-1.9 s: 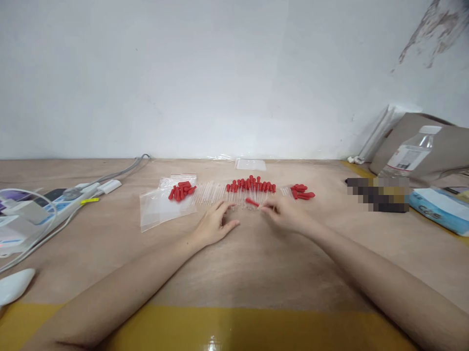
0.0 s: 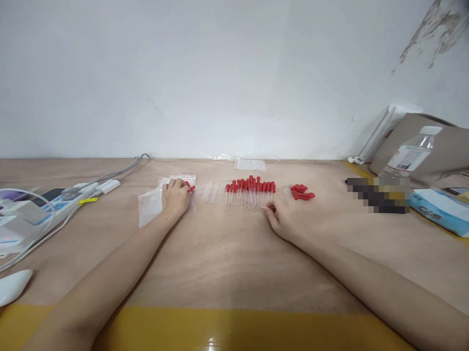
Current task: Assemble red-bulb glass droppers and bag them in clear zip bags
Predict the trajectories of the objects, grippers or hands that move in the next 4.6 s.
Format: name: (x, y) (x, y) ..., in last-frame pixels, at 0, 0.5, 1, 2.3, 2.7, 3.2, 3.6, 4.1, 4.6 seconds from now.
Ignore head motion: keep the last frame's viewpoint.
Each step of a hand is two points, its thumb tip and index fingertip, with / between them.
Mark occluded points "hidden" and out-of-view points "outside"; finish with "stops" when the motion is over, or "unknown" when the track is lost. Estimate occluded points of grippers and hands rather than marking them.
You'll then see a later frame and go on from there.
red rubber bulb: (186, 185) (233, 220) (235, 214) (273, 194) (277, 187) stops
clear glass dropper tube: (262, 206) (257, 209) (249, 216) (280, 199) stops
red rubber bulb: hidden hidden hidden hidden hidden (186, 187) (188, 184) (227, 219) (232, 215)
clear glass dropper tube: hidden hidden hidden hidden hidden hidden (282, 184) (255, 206) (248, 217)
left hand: (191, 191)/(190, 192) (232, 222)/(235, 218) (240, 216)/(241, 218) (218, 203)/(215, 194) (192, 194)/(189, 191) (189, 191)/(186, 186) (190, 187)/(188, 186) (233, 224)/(233, 220) (239, 220)/(238, 211)
right hand: (266, 208)/(266, 210) (263, 214)/(257, 211) (257, 222)/(254, 221) (273, 198)/(275, 206) (278, 191)/(281, 196) unknown

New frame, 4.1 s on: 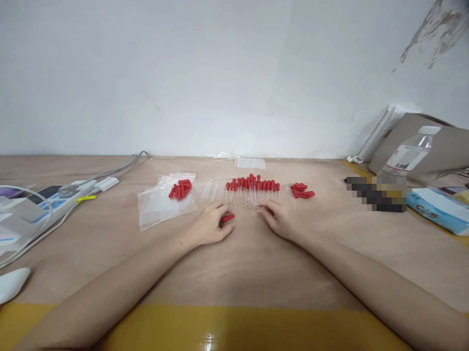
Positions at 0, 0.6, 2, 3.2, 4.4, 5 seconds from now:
red rubber bulb: (228, 217) (232, 214) (236, 223) (274, 183) hidden hidden
clear glass dropper tube: (256, 205) (248, 215) (247, 222) (275, 196) hidden hidden
red rubber bulb: hidden hidden hidden hidden (300, 185) (259, 198)
left hand: (233, 223)/(233, 219) (239, 218)/(239, 210) (244, 225)/(242, 227) (195, 193)/(191, 183) (207, 191)/(204, 191) (213, 186)/(208, 183)
right hand: (261, 209)/(258, 207) (256, 220)/(252, 218) (251, 220)/(255, 228) (276, 183)/(273, 187) (304, 186)/(300, 186) (262, 199)/(257, 195)

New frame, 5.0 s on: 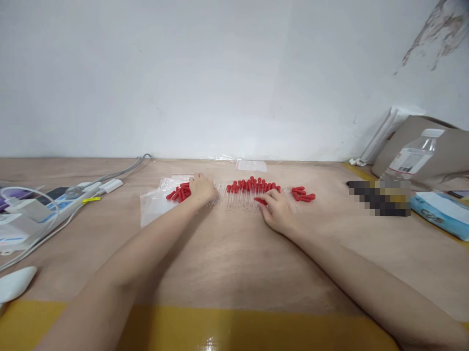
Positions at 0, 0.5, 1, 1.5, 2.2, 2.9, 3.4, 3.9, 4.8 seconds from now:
red rubber bulb: (260, 201) (258, 204) (256, 208) (254, 211) (254, 217) (257, 211) (256, 216) (257, 212) (245, 178)
clear glass dropper tube: (216, 192) (230, 193) (239, 208) (242, 210) (244, 217) (243, 210) (244, 216) (244, 212) (240, 192)
left hand: (214, 188)/(209, 185) (227, 195)/(229, 193) (234, 212)/(239, 209) (236, 215)/(244, 211) (238, 218)/(245, 215) (238, 214)/(244, 208) (239, 217)/(242, 218) (241, 215)/(244, 216) (216, 201)/(213, 198)
right hand: (263, 202)/(257, 197) (256, 208)/(253, 203) (256, 210)/(250, 207) (252, 214)/(247, 211) (253, 218)/(249, 218) (253, 214)/(251, 213) (252, 220)/(251, 219) (252, 215)/(249, 214) (240, 174)/(246, 174)

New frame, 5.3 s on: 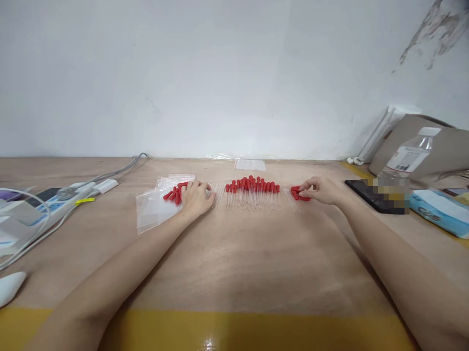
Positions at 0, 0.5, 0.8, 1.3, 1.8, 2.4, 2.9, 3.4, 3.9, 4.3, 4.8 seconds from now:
red rubber bulb: (304, 191) (307, 191) (306, 188) (263, 202) (255, 210) (255, 212) (254, 215) (255, 214) (253, 217) (275, 180) (258, 179)
clear glass dropper tube: hidden (216, 192) (218, 191) (235, 206) (241, 210) (243, 213) (243, 214) (242, 215) (242, 217) (253, 190) (255, 195)
left hand: (214, 192)/(210, 191) (219, 188)/(211, 189) (219, 185)/(213, 185) (228, 209)/(236, 206) (234, 213)/(240, 211) (234, 215)/(245, 212) (232, 217)/(245, 213) (238, 217)/(241, 216) (240, 219)/(244, 218) (230, 207)/(230, 195) (226, 206)/(223, 201)
right hand: (301, 192)/(302, 192) (301, 195)/(304, 197) (302, 192)/(303, 192) (260, 202)/(256, 201) (253, 213)/(246, 210) (252, 216)/(247, 215) (251, 219)/(247, 217) (251, 217)/(248, 218) (249, 219)/(245, 219) (265, 182)/(267, 177) (252, 179)/(255, 176)

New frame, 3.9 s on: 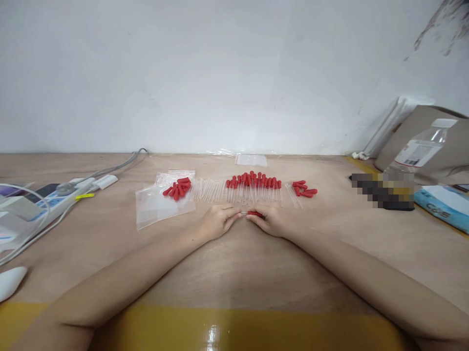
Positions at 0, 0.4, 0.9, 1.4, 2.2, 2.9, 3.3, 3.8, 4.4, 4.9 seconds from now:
red rubber bulb: (254, 214) (276, 176) (259, 175) hidden hidden hidden hidden hidden hidden hidden
clear glass dropper tube: (243, 214) (254, 186) (256, 191) hidden hidden hidden hidden hidden hidden hidden
red rubber bulb: hidden hidden hidden (306, 185) (307, 184) (256, 206) (255, 207) (255, 210) (255, 209) (252, 213)
clear glass dropper tube: hidden hidden hidden (217, 189) (222, 177) (239, 204) (242, 207) (243, 211) (242, 209) (241, 213)
left hand: (241, 216)/(244, 214) (230, 203)/(230, 191) (226, 202)/(223, 197) (222, 190)/(220, 188) (221, 181)/(219, 183) (233, 208)/(236, 208) (235, 211)/(240, 209) (236, 214)/(242, 212) (237, 213)/(242, 209) (239, 216)/(243, 213)
right hand: (249, 216)/(245, 216) (266, 178)/(268, 173) (253, 175)/(256, 172) (304, 186)/(304, 186) (303, 188)/(305, 188) (256, 209)/(249, 206) (253, 211)/(247, 208) (253, 213)/(248, 213) (252, 212)/(247, 211) (249, 216)/(245, 215)

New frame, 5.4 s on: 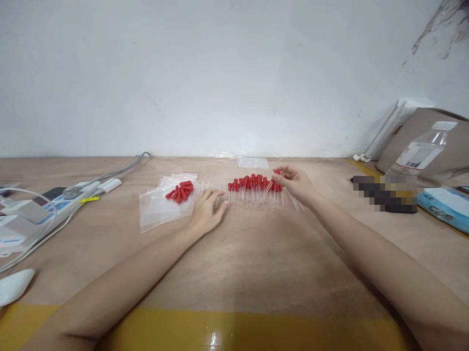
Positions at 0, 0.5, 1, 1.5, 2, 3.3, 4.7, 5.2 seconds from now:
red rubber bulb: (313, 205) (313, 204) (313, 203) (275, 186) (252, 208) (257, 210) (254, 170) hidden
clear glass dropper tube: hidden hidden (220, 190) (223, 184) (241, 208) (246, 210) (247, 188) hidden
left hand: (227, 203)/(226, 194) (224, 196)/(219, 193) (226, 188)/(217, 187) (225, 186)/(217, 191) (234, 213)/(240, 207) (240, 212)/(243, 207) (222, 201)/(219, 192) (223, 202)/(221, 195)
right hand: (270, 178)/(272, 175) (275, 178)/(276, 180) (308, 207)/(311, 205) (274, 191)/(273, 190) (251, 210)/(246, 206) (257, 213)/(251, 208) (248, 170)/(249, 169) (268, 173)/(268, 171)

